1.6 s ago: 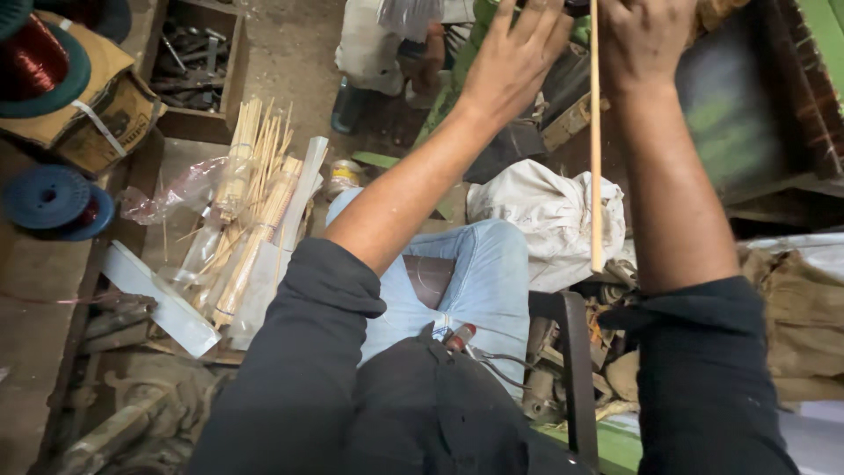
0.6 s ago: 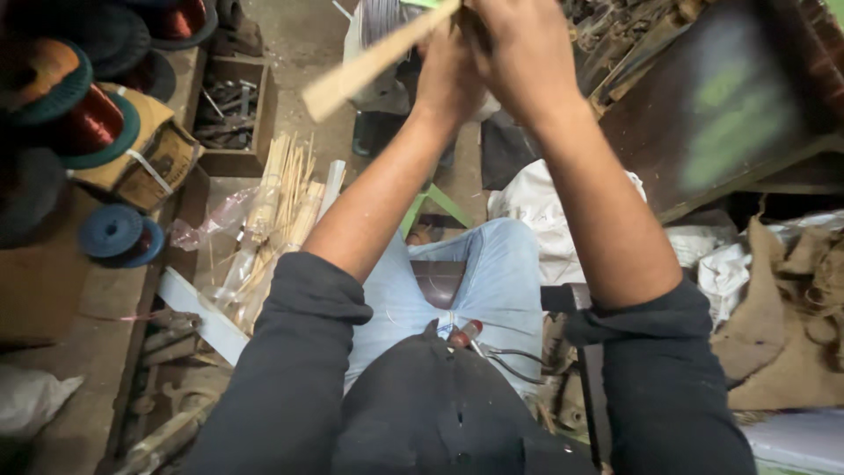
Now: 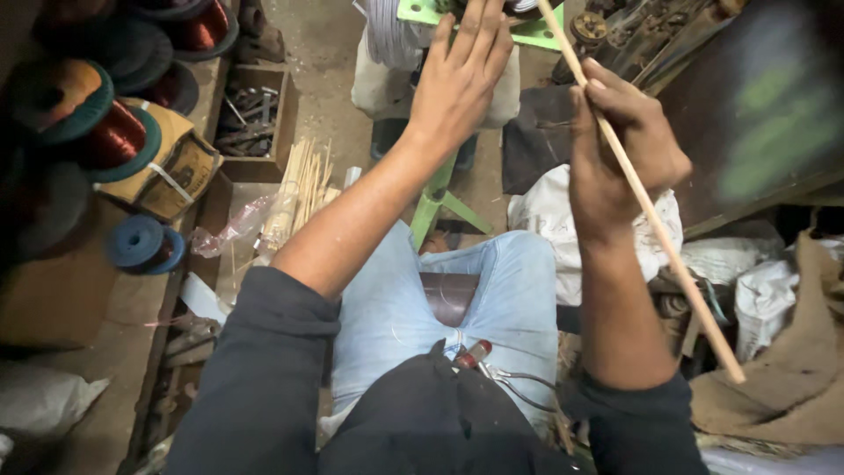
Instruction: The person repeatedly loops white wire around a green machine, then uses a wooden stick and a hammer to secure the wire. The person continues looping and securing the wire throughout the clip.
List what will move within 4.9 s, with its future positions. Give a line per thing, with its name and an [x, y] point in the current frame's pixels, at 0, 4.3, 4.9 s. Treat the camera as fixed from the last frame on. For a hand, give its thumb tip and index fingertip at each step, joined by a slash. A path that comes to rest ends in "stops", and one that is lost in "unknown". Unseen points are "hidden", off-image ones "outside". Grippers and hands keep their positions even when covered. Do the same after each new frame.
thin wooden stick: [633, 178] [454, 77] [450, 127]
left hand: [485, 66]/[494, 20] outside [483, 122]/[480, 97]
right hand: [576, 86]/[594, 87] [457, 242]/[464, 205] [505, 393]/[504, 371]

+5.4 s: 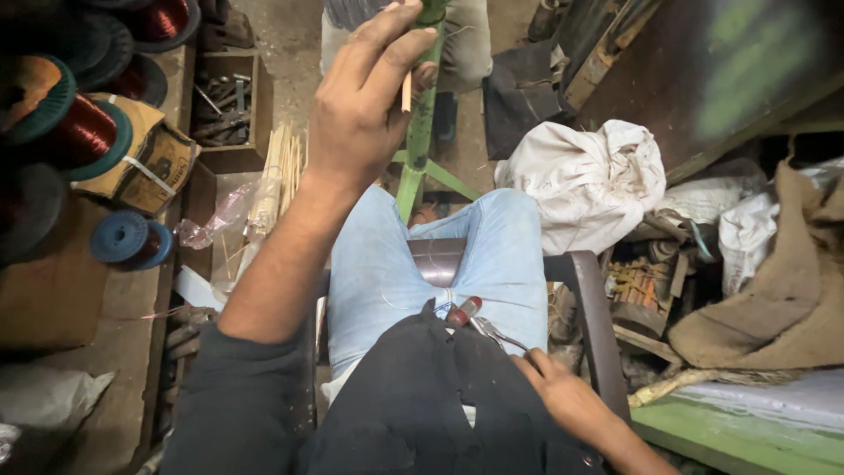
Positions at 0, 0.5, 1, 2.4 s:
thin wooden stick: [407, 66] [406, 75] [406, 75] [422, 40]
red-headed hammer with metal handle: [466, 313] [466, 313] [475, 319] [476, 226]
left hand: [432, 66]/[425, 30] [413, 154]/[386, 122] [465, 331]/[471, 310] [445, 74]/[435, 34]
right hand: [544, 391]/[517, 354] [589, 285]/[584, 294] [618, 233]/[593, 248] [502, 225]/[509, 209]

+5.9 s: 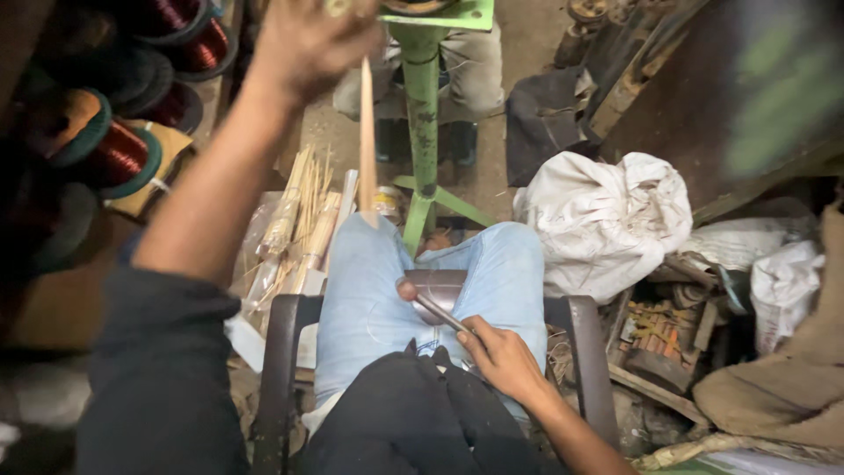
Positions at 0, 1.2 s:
thin wooden stick: [367, 132] [412, 359]
red-headed hammer with metal handle: [435, 309] [478, 30]
left hand: [366, 55]/[372, 55] [409, 327]/[403, 320]
right hand: [463, 335]/[465, 328] [493, 64]/[492, 12]

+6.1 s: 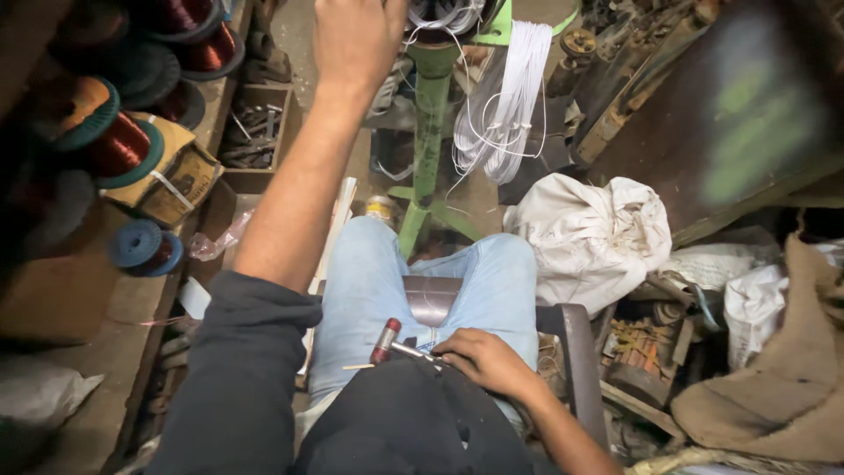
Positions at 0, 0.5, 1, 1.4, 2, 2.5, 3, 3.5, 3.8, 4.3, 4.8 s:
red-headed hammer with metal handle: [406, 348] [425, 357] stops
coil of white wire: [521, 92] [521, 92] [521, 92] [521, 92] [521, 92] [537, 75] [575, 64] [526, 252] [536, 268] [500, 266] [488, 253]
right hand: [448, 360]/[440, 351] [525, 289]/[524, 278] [549, 218]/[556, 210] [536, 226]/[540, 218] [563, 97]/[552, 87] [549, 94]/[558, 67] outside [648, 224]/[624, 214] [599, 283]/[592, 247] [539, 276]/[552, 253] [566, 300]/[545, 289]

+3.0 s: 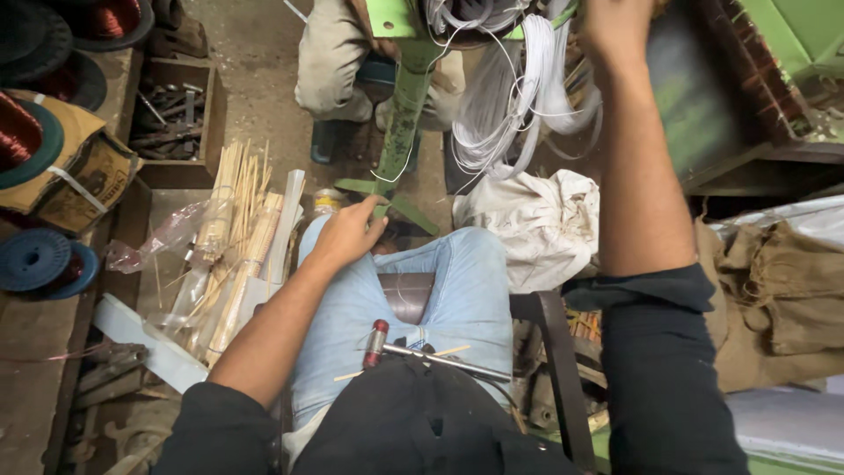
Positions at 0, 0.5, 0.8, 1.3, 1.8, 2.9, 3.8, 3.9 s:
coil of white wire: [570, 73] [578, 259] [590, 274] [562, 274] [539, 261] [498, 258] [461, 253] [460, 243]
left hand: [384, 220]/[384, 202] [517, 262]/[520, 231] [524, 238]/[537, 219] [520, 245]/[556, 221] [484, 227]/[510, 207] [401, 230]/[405, 222] [396, 210]/[416, 226] [391, 193]/[427, 205]
right hand: outside [637, 221]/[615, 213] [600, 276]/[588, 243] [546, 272]/[558, 251] [568, 292]/[545, 283] [564, 315]/[546, 315] [440, 210]/[428, 194] [434, 203]/[430, 181]

